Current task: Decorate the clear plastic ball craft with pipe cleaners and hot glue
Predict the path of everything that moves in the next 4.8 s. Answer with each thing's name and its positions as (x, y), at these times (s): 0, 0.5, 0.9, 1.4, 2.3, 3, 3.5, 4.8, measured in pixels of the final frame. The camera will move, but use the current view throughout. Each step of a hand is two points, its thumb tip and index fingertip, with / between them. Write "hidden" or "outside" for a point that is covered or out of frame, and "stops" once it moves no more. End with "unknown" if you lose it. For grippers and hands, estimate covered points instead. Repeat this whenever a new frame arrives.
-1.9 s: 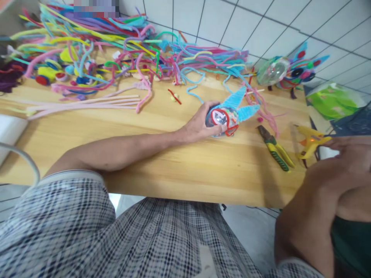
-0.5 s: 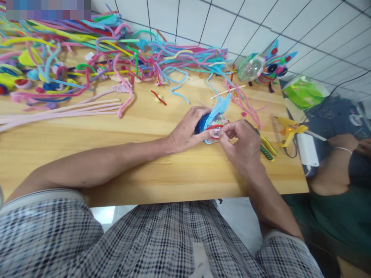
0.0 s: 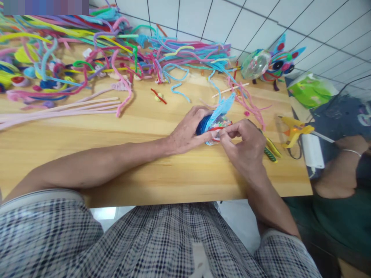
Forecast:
left hand: (218, 138)/(217, 117) (217, 133)/(213, 117) (216, 132)/(213, 117) (216, 129)/(212, 116) (213, 131)/(212, 116) (219, 133)/(212, 115) (219, 129)/(212, 113) (217, 125)/(210, 111)
right hand: (223, 131)/(224, 137) (225, 133)/(222, 134) (221, 137)/(215, 132) (219, 136)/(216, 129) (219, 136)/(216, 128) (218, 138)/(215, 128) (219, 137)/(217, 128) (234, 127)/(235, 122)

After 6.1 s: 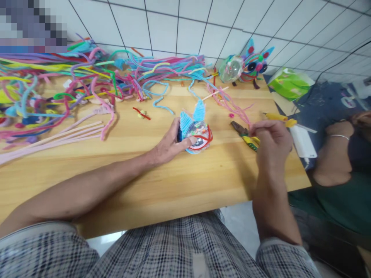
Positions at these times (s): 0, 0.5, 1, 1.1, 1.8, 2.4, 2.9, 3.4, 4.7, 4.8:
yellow hot glue gun: (282, 120) (285, 117) (288, 115) (288, 115) (243, 162) (236, 160) (236, 161) (236, 161) (241, 162) (241, 162)
left hand: (196, 141)/(190, 127) (196, 143)/(195, 127) (197, 145)/(197, 128) (197, 145)/(197, 128) (198, 146)/(197, 122) stops

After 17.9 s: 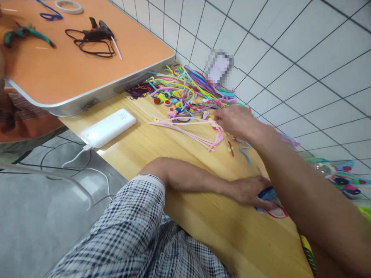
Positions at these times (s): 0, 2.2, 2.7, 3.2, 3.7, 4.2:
bundle of pink, blue and purple pipe cleaners: hidden (257, 131) (281, 118) (293, 105) (269, 111) (256, 125)
left hand: (281, 213)/(283, 190) (273, 216)/(273, 195) stops
right hand: (220, 119)/(216, 122) (259, 137)/(259, 127) (290, 126)/(291, 127) (306, 116)/(311, 118) (283, 115)/(291, 120) (261, 135)/(263, 128)

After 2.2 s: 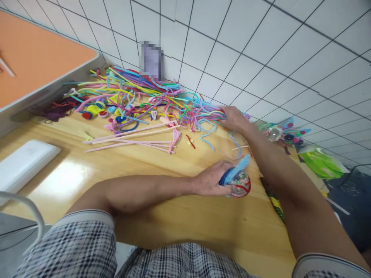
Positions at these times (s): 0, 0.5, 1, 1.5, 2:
bundle of pink, blue and purple pipe cleaners: (216, 115) (229, 97) (232, 82) (215, 93) (212, 109)
right hand: (218, 120)/(216, 110) (238, 102)/(239, 103) (246, 89)/(248, 90) (228, 94)/(234, 97) (220, 118)/(220, 111)

